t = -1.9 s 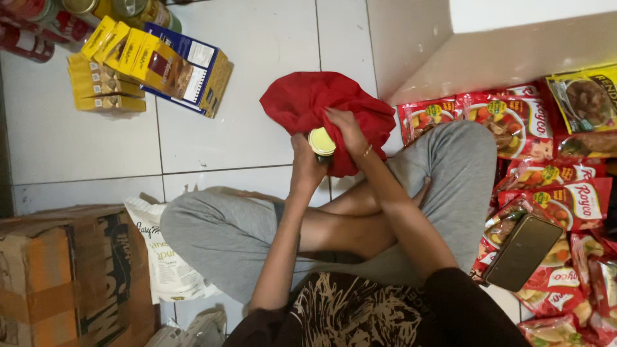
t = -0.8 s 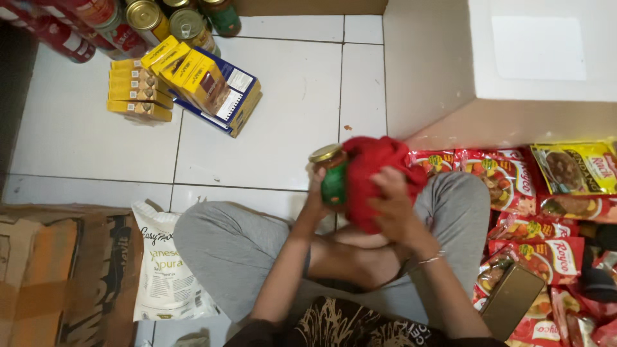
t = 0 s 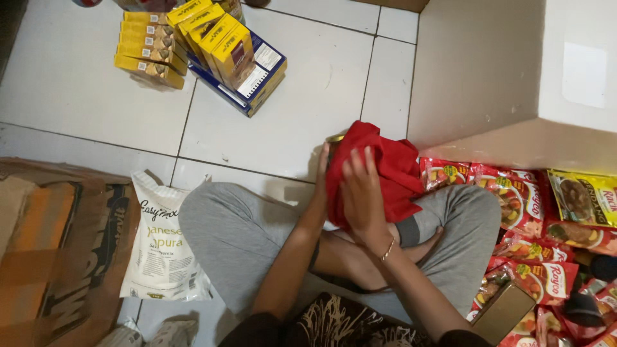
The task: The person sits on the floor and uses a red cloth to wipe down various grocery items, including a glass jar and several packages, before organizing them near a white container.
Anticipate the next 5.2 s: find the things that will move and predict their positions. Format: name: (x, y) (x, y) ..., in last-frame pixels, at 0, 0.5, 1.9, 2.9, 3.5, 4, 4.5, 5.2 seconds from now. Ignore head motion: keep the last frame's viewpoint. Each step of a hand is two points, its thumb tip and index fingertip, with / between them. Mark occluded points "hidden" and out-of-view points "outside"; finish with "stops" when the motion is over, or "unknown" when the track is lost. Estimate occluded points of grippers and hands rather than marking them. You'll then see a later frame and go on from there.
glass sauce jar with green label and gold lid: (335, 150) (342, 156) (312, 156) (321, 164) (316, 160) (335, 186) (372, 180) (448, 168)
red cloth: (376, 173) (377, 178) (367, 181) (367, 181) (367, 181) (377, 172) (369, 177) (357, 180)
dark smartphone: (502, 312) (502, 312) (502, 312) outside outside hidden hidden hidden
left hand: (317, 139)/(340, 143) (331, 139)/(336, 148) (301, 153)/(316, 153) (314, 161)/(327, 158) (308, 155)/(320, 157) (332, 174)/(346, 179) (356, 156)/(374, 158) (464, 199)/(440, 147)
right hand: (340, 187)/(337, 171) (347, 194)/(354, 175) (478, 274)/(506, 266) outside outside (358, 213)/(360, 185) (338, 210)/(338, 197) (359, 176)/(366, 165)

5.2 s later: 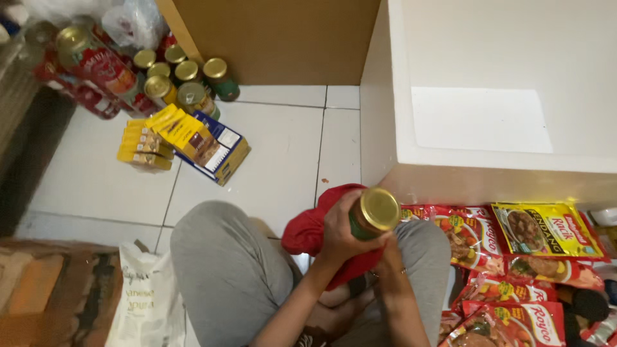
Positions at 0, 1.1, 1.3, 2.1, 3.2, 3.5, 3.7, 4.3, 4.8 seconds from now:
glass sauce jar with green label and gold lid: (372, 215) (312, 210) hidden hidden hidden hidden hidden (311, 224) (305, 216)
red cloth: (326, 234) (348, 222) (333, 224) (331, 224) (317, 216) (319, 217) (316, 220) (331, 218) (375, 234)
left hand: (394, 243)/(361, 198) (296, 199)/(316, 200) (297, 209)/(320, 211) (303, 191)/(323, 190) (273, 196)/(303, 191) (286, 192)/(312, 192) (298, 199)/(324, 205) (307, 210)/(313, 207) (322, 244)/(304, 196)
right hand: (324, 230)/(335, 219) (301, 248)/(301, 228) (313, 241)/(308, 222) (313, 229)/(309, 220) (312, 203)/(306, 200) (296, 220)/(295, 205) (310, 189)/(312, 197) (365, 187)/(356, 202) (438, 235)/(444, 228)

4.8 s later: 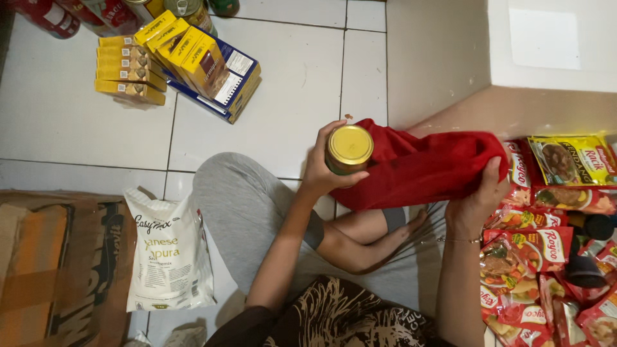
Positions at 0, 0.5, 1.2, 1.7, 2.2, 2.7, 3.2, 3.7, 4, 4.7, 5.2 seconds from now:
glass sauce jar with green label and gold lid: (348, 150) (345, 156) (345, 159) (351, 168) (355, 175) (354, 170) (341, 156) (312, 148) (315, 147) (311, 133) (323, 148)
red cloth: (419, 169) (381, 170) (370, 169) (376, 167) (370, 168) (378, 177) (370, 174) (365, 162) (367, 163) (363, 158) (374, 166)
left hand: (367, 180)/(346, 128) (362, 165)/(333, 124) (350, 159)/(334, 130) (355, 151)/(344, 134) (357, 157)/(365, 154) (348, 143)/(368, 155) (330, 131)/(357, 142) (294, 140)/(321, 140) (297, 137)/(323, 138) (285, 133)/(324, 132) (299, 130)/(328, 129)
right hand: (497, 166)/(496, 159) (387, 161)/(400, 142) (372, 169)/(364, 172) (389, 169)/(382, 170) (379, 161)/(370, 168) (391, 141)/(389, 136) (386, 159)/(370, 153) (325, 196)/(325, 186) (322, 195)/(327, 179) (310, 212)/(311, 175) (337, 177)/(343, 150)

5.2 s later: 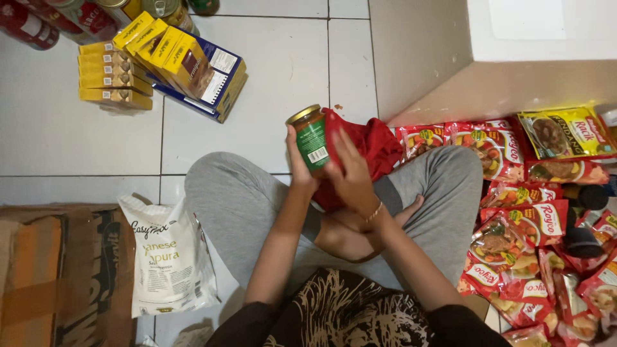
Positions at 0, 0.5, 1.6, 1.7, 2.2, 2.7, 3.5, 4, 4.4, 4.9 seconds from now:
glass sauce jar with green label and gold lid: (312, 141) (314, 142) (314, 128) (320, 133) (328, 135) (316, 133) (313, 134) (313, 129) (307, 123) (343, 142)
left hand: (287, 125)/(316, 121) (296, 127)/(320, 125) (308, 124)/(319, 125) (312, 124)/(322, 125) (321, 127)/(322, 123) (303, 127)/(319, 126) (287, 130)/(314, 125) (287, 129)/(309, 119) (310, 127)/(283, 109) (351, 165)/(331, 133)
right hand: (329, 169)/(333, 141) (332, 135)/(324, 114) (322, 158)/(319, 133) (338, 139)/(335, 111) (345, 150)/(353, 126) (338, 123)/(324, 120) (346, 135)/(330, 120) (370, 147)/(343, 145) (370, 144)/(323, 150) (368, 180)/(389, 132)

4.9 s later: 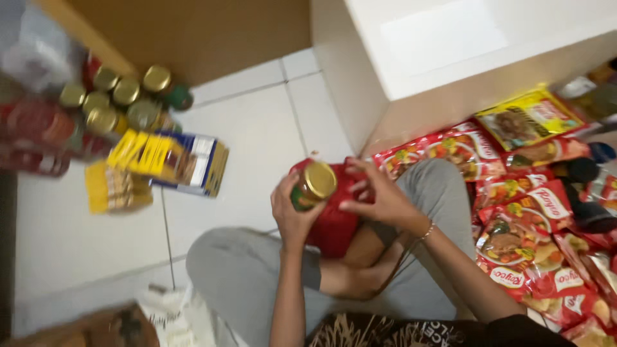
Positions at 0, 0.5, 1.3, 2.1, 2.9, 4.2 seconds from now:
glass sauce jar with green label and gold lid: (312, 186) (397, 208) (615, 107) (576, 112) (571, 111) (577, 106)
left hand: (327, 204)/(298, 181) (383, 235)/(362, 189) (320, 212)/(308, 194) (316, 212)/(305, 196) (316, 215)/(306, 200) (321, 210)/(313, 196)
right hand: (342, 216)/(350, 166) (392, 234)/(404, 193) (591, 133)/outside (557, 145)/(582, 108) (568, 139)/(580, 111) (595, 98)/(590, 106)

